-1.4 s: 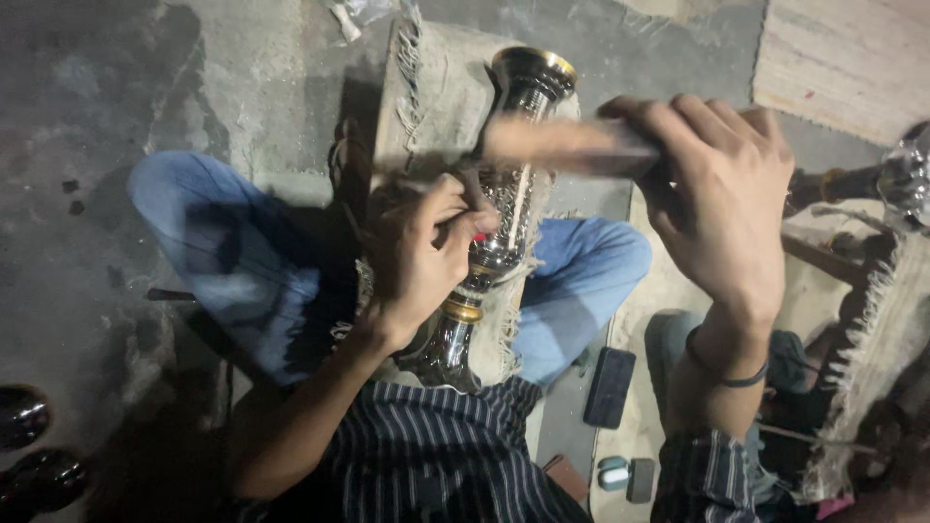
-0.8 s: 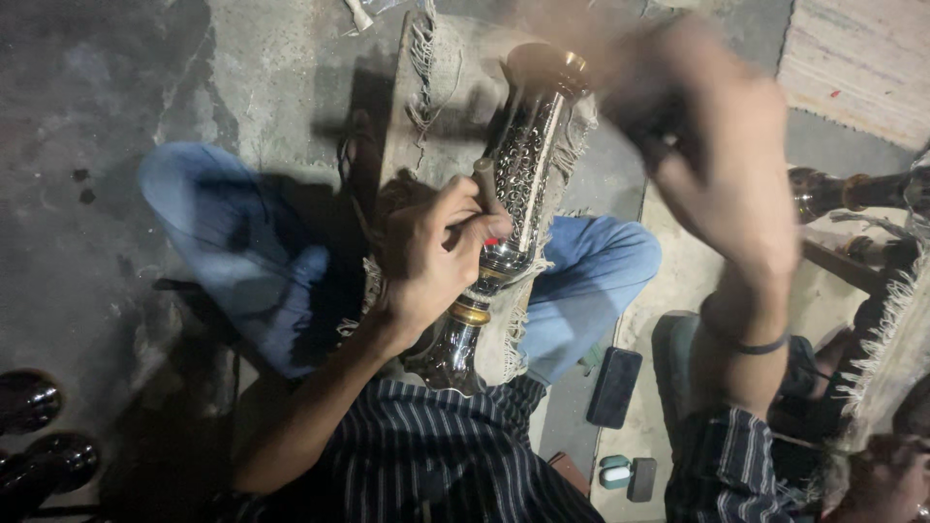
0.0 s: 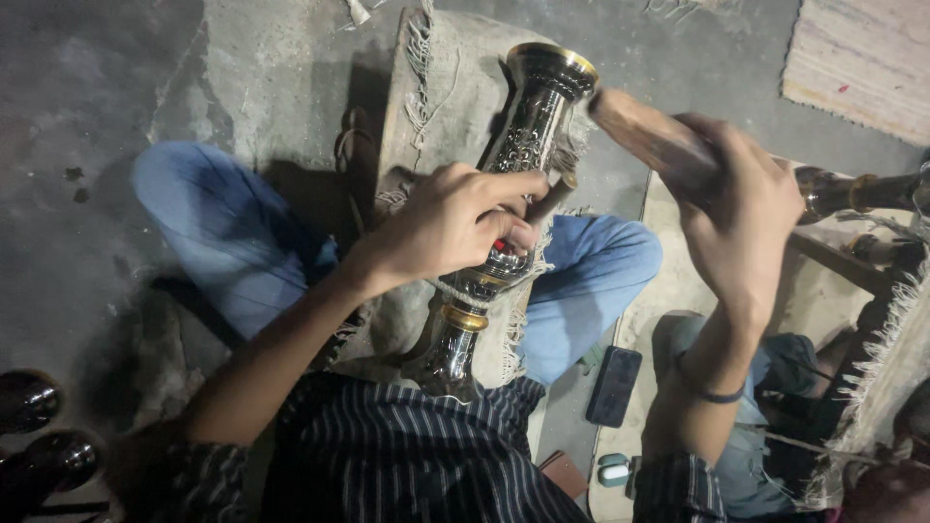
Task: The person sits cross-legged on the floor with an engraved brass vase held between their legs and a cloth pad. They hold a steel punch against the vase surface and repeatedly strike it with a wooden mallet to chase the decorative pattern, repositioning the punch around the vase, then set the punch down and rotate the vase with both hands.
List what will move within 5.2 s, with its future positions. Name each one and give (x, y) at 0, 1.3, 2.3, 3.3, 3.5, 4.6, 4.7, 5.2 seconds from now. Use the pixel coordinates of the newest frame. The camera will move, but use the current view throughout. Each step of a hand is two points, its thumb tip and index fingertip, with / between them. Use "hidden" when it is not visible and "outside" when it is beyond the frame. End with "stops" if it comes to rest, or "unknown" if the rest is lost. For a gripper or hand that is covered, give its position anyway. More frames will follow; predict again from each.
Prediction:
wooden mallet stick: (671, 148) (655, 122) hidden (645, 247) (682, 169) (707, 194) (612, 209) (585, 214)
steel punch: (546, 203) (446, 196) (358, 237) (459, 227) (456, 225) (510, 226) (510, 227) (500, 232)
thin rope strap: (462, 298) (462, 298) (455, 266) (476, 299) stops
left hand: (517, 216)/(544, 199) (460, 214)/(466, 214) (387, 247)/(370, 238) (464, 233)/(466, 228) (462, 234)/(467, 224) (487, 232)/(514, 221) (481, 238)/(512, 212) (488, 235)/(504, 223)
right hand: (667, 178)/(695, 127) (654, 178)/(666, 102) (529, 292)/(537, 265) (595, 272)/(632, 227) (610, 218)/(664, 178) (651, 228)/(696, 177) (634, 244)/(646, 175) (617, 242)/(601, 173)

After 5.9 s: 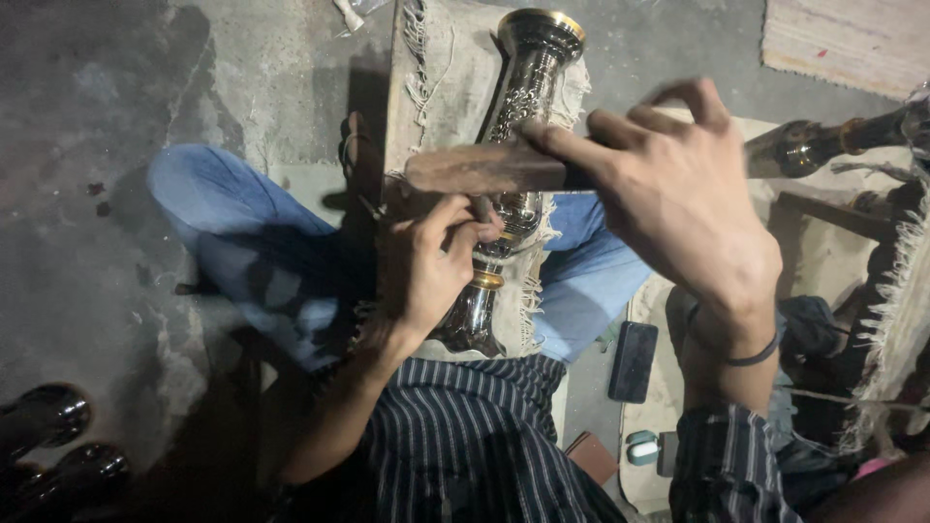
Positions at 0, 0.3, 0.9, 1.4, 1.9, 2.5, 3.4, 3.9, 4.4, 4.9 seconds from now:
wooden mallet stick: (538, 169) (559, 135) (609, 184) (549, 305) hidden hidden hidden hidden (574, 276) (613, 157)
steel punch: (484, 212) (483, 209) (418, 209) (404, 224) (411, 203) (386, 248) (378, 298) (405, 214) (461, 216) (464, 216)
thin rope strap: (494, 260) (494, 260) (494, 260) (485, 257) (491, 243) (476, 308) (454, 351) (469, 283) stops
left hand: (478, 219)/(483, 215) (476, 222)/(477, 222) (441, 218)/(438, 209) (423, 234)/(420, 228) (439, 203)/(418, 202) (404, 258)/(393, 270) (416, 312)/(403, 308) (435, 228)/(428, 203) (475, 226)/(475, 205) (478, 230)/(475, 220)
right hand: (591, 160)/(532, 96) (606, 154)/(561, 96) (601, 229)/(631, 182) (554, 267)/(564, 243) (527, 239)/(538, 229) (522, 316)/(528, 304) (473, 376)/(506, 362) (553, 289)/(560, 277) (580, 260)/(578, 247) (588, 191)/(621, 127)

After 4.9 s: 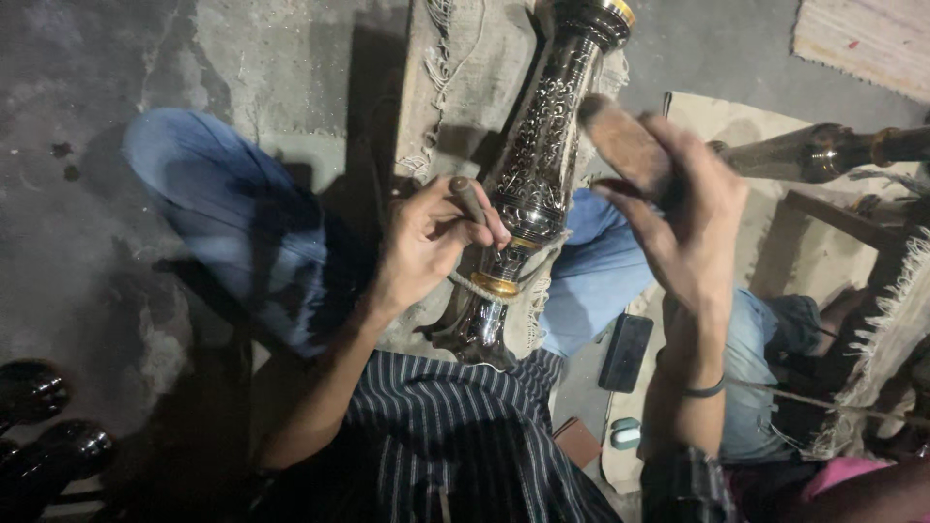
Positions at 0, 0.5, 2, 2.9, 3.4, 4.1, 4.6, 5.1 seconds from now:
engraved dark brass vase: (532, 186) (532, 186) (532, 186) (532, 186) (557, 177) (613, 136) (660, 84) (702, 101)
wooden mallet stick: (639, 157) (547, 155) hidden hidden hidden (544, 293) stops
steel punch: (474, 206) (477, 214) (407, 249) (404, 340) (330, 264) (260, 140) (270, 144) (271, 140)
thin rope strap: (487, 295) (487, 295) (479, 275) (463, 343) (444, 327) (457, 315) stops
left hand: (487, 222)/(485, 212) (492, 230)/(492, 230) (435, 280)/(419, 250) (410, 340)/(411, 332) (361, 258)/(345, 269) (288, 104)/(276, 115) (296, 121)/(274, 124) (294, 124)/(274, 128)
right hand: (608, 190)/(652, 124) (599, 161)/(550, 101) (523, 286)/(529, 257) (494, 332)/(528, 327) (556, 331)/(565, 322) (673, 282)/(683, 257) (673, 235)/(712, 214) (731, 177)/(761, 159)

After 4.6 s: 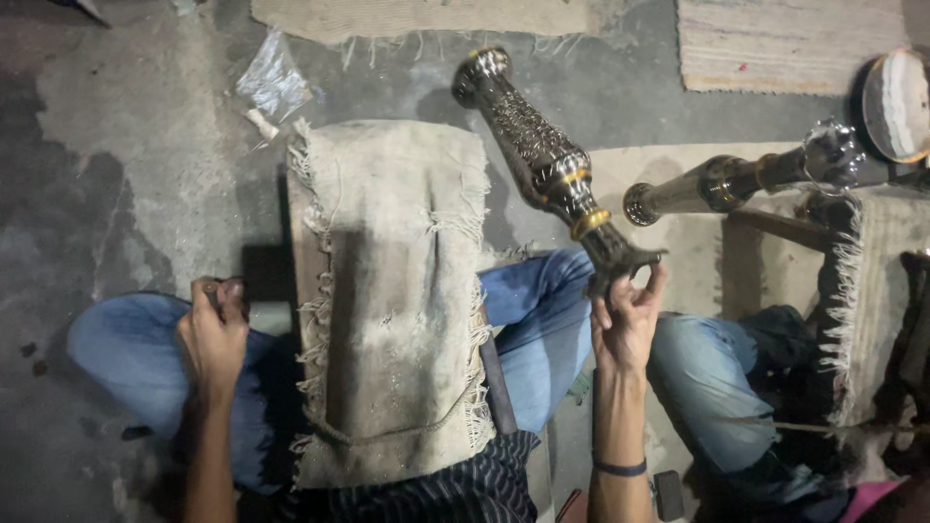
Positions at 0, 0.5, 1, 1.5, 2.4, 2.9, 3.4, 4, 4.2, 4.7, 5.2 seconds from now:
engraved dark brass vase: (549, 163) (587, 172) (595, 121) (596, 132) stops
engraved dark brass vase: (727, 183) (727, 183) (727, 183) (727, 183) (649, 229) (429, 222) (441, 231) (430, 260) (430, 262) (445, 238) (451, 234)
steel punch: (221, 292) (223, 287) (224, 285) (227, 286) (221, 284) (259, 363) (339, 390) (397, 499) (438, 480) (498, 318) (474, 287)
thin rope strap: (392, 434) (392, 434) (392, 434) (392, 434) (392, 434) (392, 434) (397, 433) (389, 457) (386, 468) (374, 507) (374, 507)
left hand: (241, 266)/(223, 272) (241, 268)/(225, 275) (242, 266)/(225, 274) (243, 263)/(225, 271) (242, 254)/(227, 257) (293, 339)/(279, 343) (383, 370)/(365, 370) (422, 499)/(436, 437) (462, 488)/(455, 417) (461, 385)/(420, 337) (391, 375)/(368, 306)
right hand: (620, 283)/(653, 254) (653, 220)/(679, 196) (672, 91)/(673, 84) (841, 193)/(823, 186) (704, 331)/(744, 261) (488, 376)/(426, 343) (439, 401)/(460, 351) (437, 456)/(430, 425) (450, 442)/(443, 424) (478, 336)/(499, 299) (445, 308)/(456, 275)

